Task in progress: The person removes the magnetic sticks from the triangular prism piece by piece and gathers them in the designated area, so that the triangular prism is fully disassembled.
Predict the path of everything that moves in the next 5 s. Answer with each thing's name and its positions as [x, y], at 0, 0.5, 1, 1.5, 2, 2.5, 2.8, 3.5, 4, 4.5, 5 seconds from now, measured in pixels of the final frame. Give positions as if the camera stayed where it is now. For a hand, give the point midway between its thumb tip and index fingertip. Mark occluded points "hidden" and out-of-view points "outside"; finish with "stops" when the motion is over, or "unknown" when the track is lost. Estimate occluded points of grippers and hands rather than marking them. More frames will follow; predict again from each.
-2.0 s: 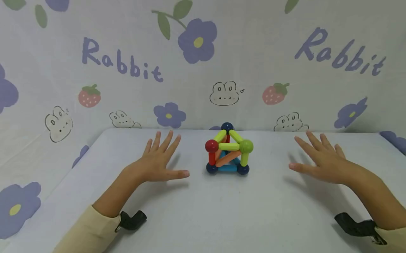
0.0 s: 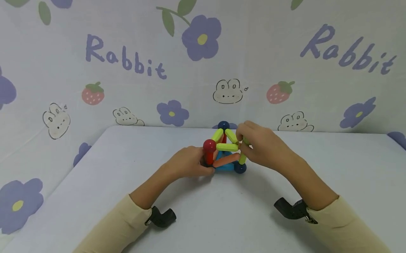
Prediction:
green magnetic ball: [247, 140] [255, 131] [255, 123] [249, 128] [248, 130] stops
lime magnetic stick: [243, 157] [243, 157] [243, 157] [243, 157] [243, 157] [243, 157] [243, 157] [251, 158] [259, 159] [267, 150] [268, 148]
right hand: [240, 142] [251, 132] [249, 125] [247, 127] [245, 130] [248, 128] [250, 135] [249, 157] [260, 158] [266, 148] [267, 144]

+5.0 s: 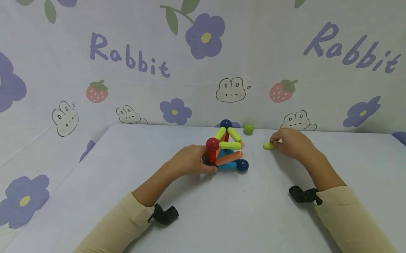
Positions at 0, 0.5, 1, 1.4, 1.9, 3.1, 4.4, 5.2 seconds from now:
lime magnetic stick: [234, 134] [234, 134] [240, 130] [249, 132] [264, 150] [270, 149] hidden hidden
lime magnetic stick: [230, 145] [230, 145] [230, 145] [230, 145] [230, 145] [230, 145] [231, 145] [224, 157]
right hand: [269, 143] [245, 130] [239, 132] [248, 133] [264, 147] [272, 147] [235, 147] [228, 160]

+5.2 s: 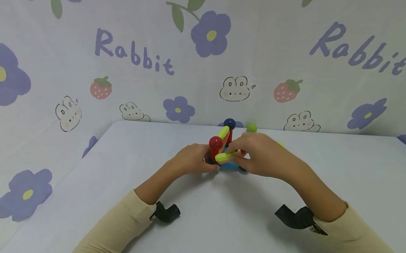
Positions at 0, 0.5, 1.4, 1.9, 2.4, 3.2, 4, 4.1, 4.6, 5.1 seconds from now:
lime magnetic stick: [227, 156] [239, 148] [268, 148] [276, 156] [276, 154] stops
long orange magnetic stick: [231, 158] [231, 158] [231, 158] [231, 158] [231, 158] [231, 158] [231, 158] [231, 159] [231, 167] [246, 181]
right hand: [231, 158] [242, 149] [269, 148] [277, 154] [277, 152] [280, 151] [244, 153] [240, 157] [238, 169] [250, 174]

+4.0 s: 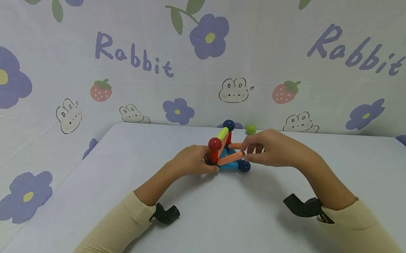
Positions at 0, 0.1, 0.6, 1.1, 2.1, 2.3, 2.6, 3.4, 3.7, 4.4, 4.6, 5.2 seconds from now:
long orange magnetic stick: [230, 159] [230, 160] [230, 167] [245, 182] [306, 161] [304, 156] [300, 148] stops
long orange magnetic stick: [237, 145] [237, 145] [237, 145] [237, 145] [237, 145] [237, 145] [237, 145] [237, 145] [237, 145] [242, 144] [244, 145] [245, 150]
right hand: [243, 154] [239, 158] [237, 170] [249, 175] [311, 159] unknown

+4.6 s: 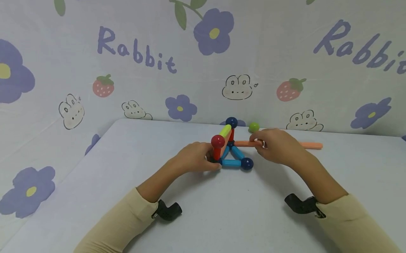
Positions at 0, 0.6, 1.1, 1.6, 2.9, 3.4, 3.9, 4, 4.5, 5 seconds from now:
long orange magnetic stick: [247, 143] [249, 148] [253, 155] [267, 161] hidden hidden hidden [306, 148] [304, 147] [302, 147]
right hand: [252, 145] [252, 151] [254, 155] [270, 158] unknown

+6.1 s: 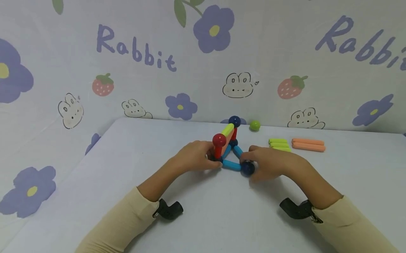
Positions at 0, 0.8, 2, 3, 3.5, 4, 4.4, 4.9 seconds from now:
dark blue magnetic ball: [247, 168] [256, 157] [267, 126] hidden hidden hidden hidden hidden
right hand: [244, 168] [251, 158] [262, 126] [235, 124] [230, 130] stops

